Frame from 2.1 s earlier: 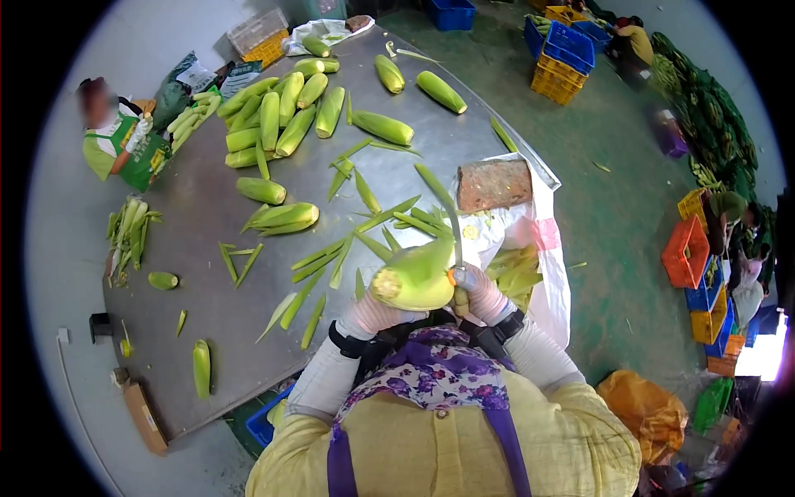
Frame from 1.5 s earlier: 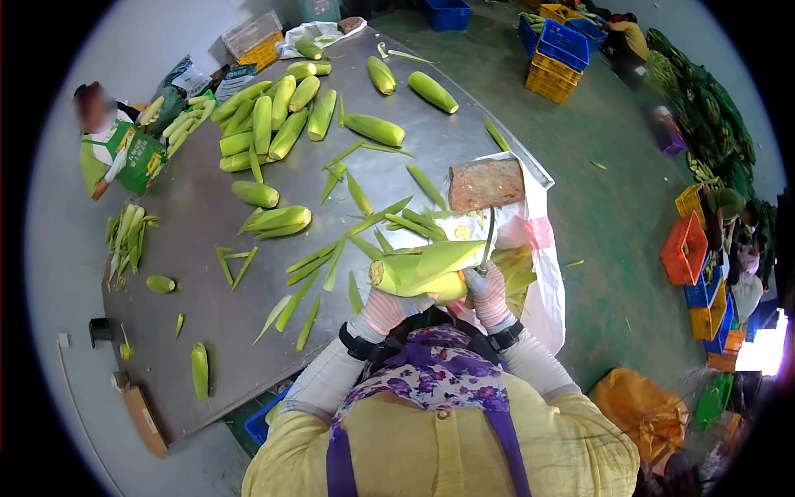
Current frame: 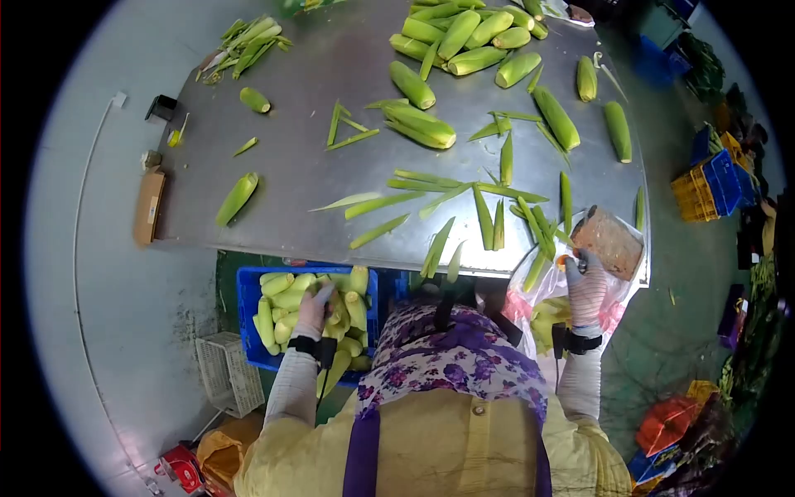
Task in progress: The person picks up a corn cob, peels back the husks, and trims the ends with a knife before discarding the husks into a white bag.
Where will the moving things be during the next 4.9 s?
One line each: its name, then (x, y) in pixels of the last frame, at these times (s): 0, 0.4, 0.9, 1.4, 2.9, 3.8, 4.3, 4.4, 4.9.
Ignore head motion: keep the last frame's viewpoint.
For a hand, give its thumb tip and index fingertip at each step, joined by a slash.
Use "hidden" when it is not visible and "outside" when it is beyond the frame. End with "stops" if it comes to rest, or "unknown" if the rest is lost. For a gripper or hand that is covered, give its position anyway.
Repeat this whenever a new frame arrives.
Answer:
small curved knife: (575, 258) (568, 260) (531, 259) (493, 261) (604, 328) (602, 304) (599, 282) (599, 297) hidden
green ear of corn: (421, 125) (421, 127) (455, 143) (493, 236) (521, 274) (543, 256) (548, 262) (546, 264) (577, 292)
left hand: (331, 288)/(327, 284) (415, 140)/(413, 128) (442, 137)/(459, 140) (481, 214)/(511, 224) (497, 251)/(526, 282) (531, 246)/(550, 241) (536, 278)/(556, 254) (530, 288)/(548, 258) (570, 301)/(571, 278)
right hand: (567, 260)/(576, 252) (551, 280)/(563, 274) (524, 285)/(534, 279) (501, 286)/(523, 247) (598, 331)/(609, 329) (541, 321)/(565, 286) (587, 311)/(579, 283) (586, 316)/(574, 287) (581, 320)/(580, 309)

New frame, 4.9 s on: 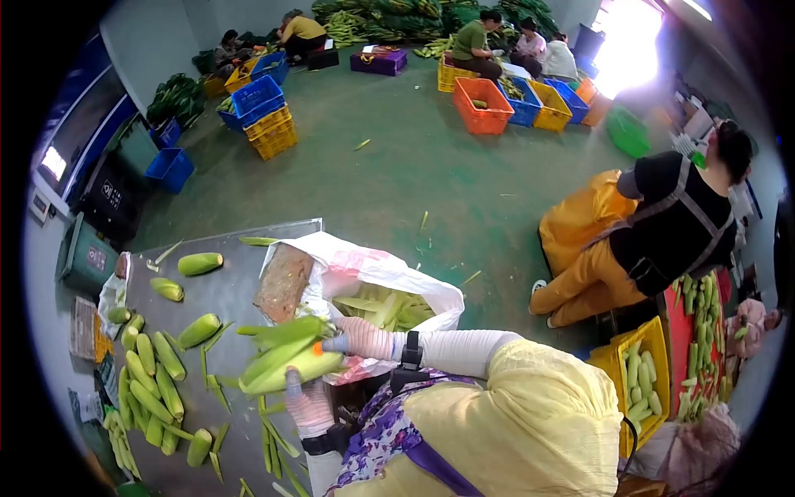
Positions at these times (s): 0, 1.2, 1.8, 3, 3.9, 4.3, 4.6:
small curved knife: hidden hidden (292, 351) (313, 348) (303, 355) (301, 342) (292, 360)
green ear of corn: (291, 365) (335, 470) outside hidden hidden hidden hidden
green ear of corn: (199, 447) (199, 447) (199, 447) (198, 434) (303, 323) (297, 340) (287, 352)
left hand: (299, 370)/(293, 356) (328, 477)/(324, 470) outside (200, 438)/(197, 439) (328, 331)/(320, 315) (280, 338)/(298, 325) (284, 352)/(286, 341)
right hand: (320, 345)/(320, 337) (348, 307)/(347, 294) (301, 362)/(290, 346) (338, 364)/(327, 343) (338, 364)/(318, 332) (328, 354)/(305, 329) (328, 354)/(310, 342)

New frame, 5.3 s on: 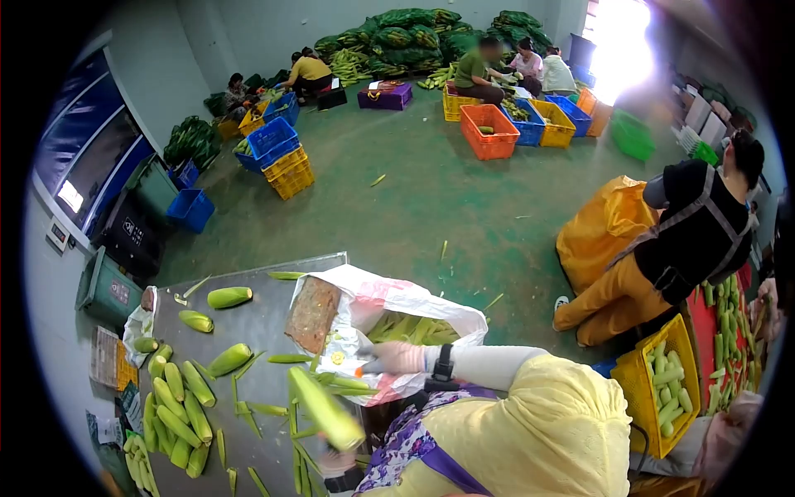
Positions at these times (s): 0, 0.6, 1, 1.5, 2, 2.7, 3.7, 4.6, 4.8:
small curved knife: (364, 344) (343, 378) (322, 358) (339, 343) (336, 354) (332, 370) (335, 363) (352, 317) (392, 289)
green ear of corn: (327, 409) (342, 401) (341, 399) (337, 391) (286, 427) (355, 408) (357, 399) (334, 387) (306, 406)
bunch of green husks: hidden hidden hidden (339, 369) (388, 331) hidden hidden hidden hidden
pale green husk leaf: hidden hidden hidden hidden hidden hidden hidden (360, 364) (383, 330)
left hand: (319, 432)/(334, 406) (363, 409)/(346, 389) (368, 420)/(349, 394) (357, 400)/(337, 387) (273, 430)/(280, 420) (361, 410)/(346, 395) (365, 406)/(348, 386) (329, 393)/(321, 383) (284, 413)/(293, 398)
right hand: (364, 371)/(359, 355) (353, 397)/(355, 384) (348, 386)/(334, 369) (354, 379)/(352, 379) (390, 314)/(391, 313) (355, 392)/(351, 382) (356, 387)/(353, 376) (353, 338)/(349, 340) (380, 292)/(374, 294)

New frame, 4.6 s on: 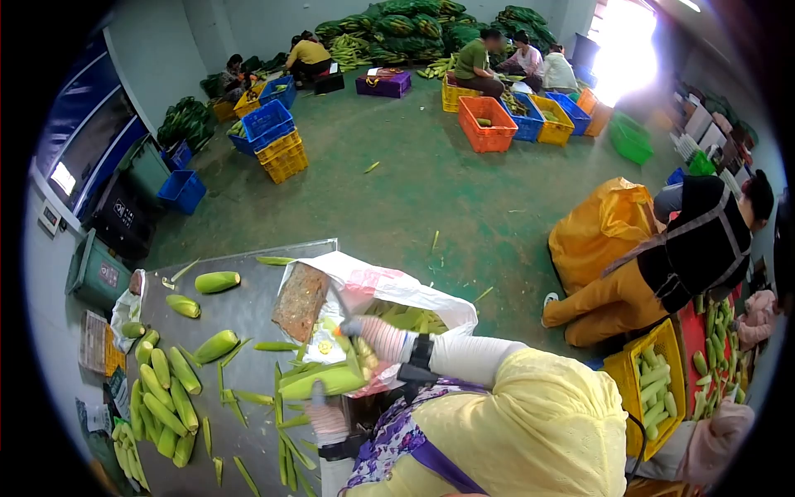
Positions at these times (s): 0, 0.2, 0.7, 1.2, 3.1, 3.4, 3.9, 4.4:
small curved knife: (342, 307) (383, 279) (334, 361) (339, 357) (322, 352) (327, 358) (370, 343) (308, 378)
green ear of corn: (322, 380) (293, 398) (345, 388) (349, 387) hidden hidden hidden hidden
green ear of corn: (216, 347) (216, 347) (216, 347) (216, 347) (216, 347) (216, 347) (233, 335) (300, 350)
pale green husk leaf: (348, 355) (373, 321) hidden hidden hidden hidden hidden hidden
left hand: (316, 384)/(308, 373) (270, 403)/(279, 388) (356, 388)/(337, 372) (360, 390)/(342, 373) outside (229, 381)/(236, 377) (221, 336)/(232, 327) (323, 362)/(318, 345)
right hand: (342, 329)/(337, 330) (371, 282)/(365, 283) (347, 384)/(336, 365) (353, 376)/(355, 369) (340, 352)/(345, 340) (354, 369)/(355, 360) (388, 366)/(386, 352) (338, 382)/(314, 360)

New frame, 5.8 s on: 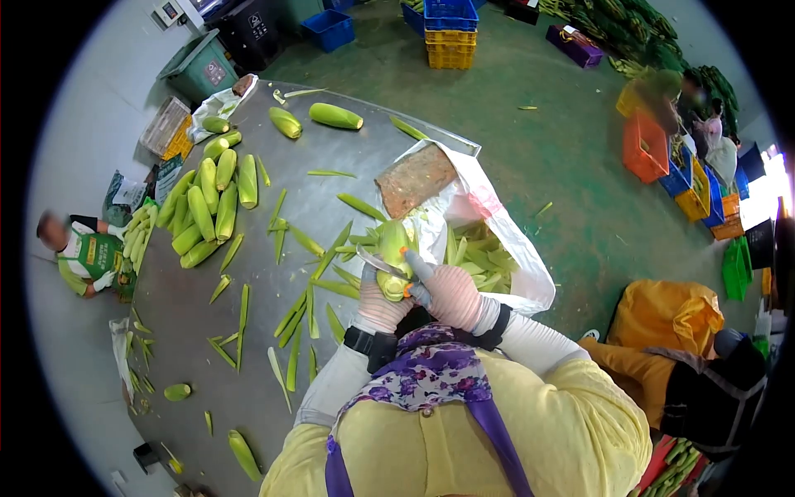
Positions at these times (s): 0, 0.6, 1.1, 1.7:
small curved knife: (385, 267) (460, 232) (420, 260) (424, 236)
green ear of corn: (394, 260) (389, 276) (405, 289) (407, 291)
left hand: (371, 251)/(402, 237) (363, 284)/(402, 268) (427, 304)/(416, 265) (425, 312)/(416, 272)
right hand: (410, 291)/(408, 253) (455, 249)/(458, 232) (421, 289)/(423, 271) (420, 280)/(424, 272)

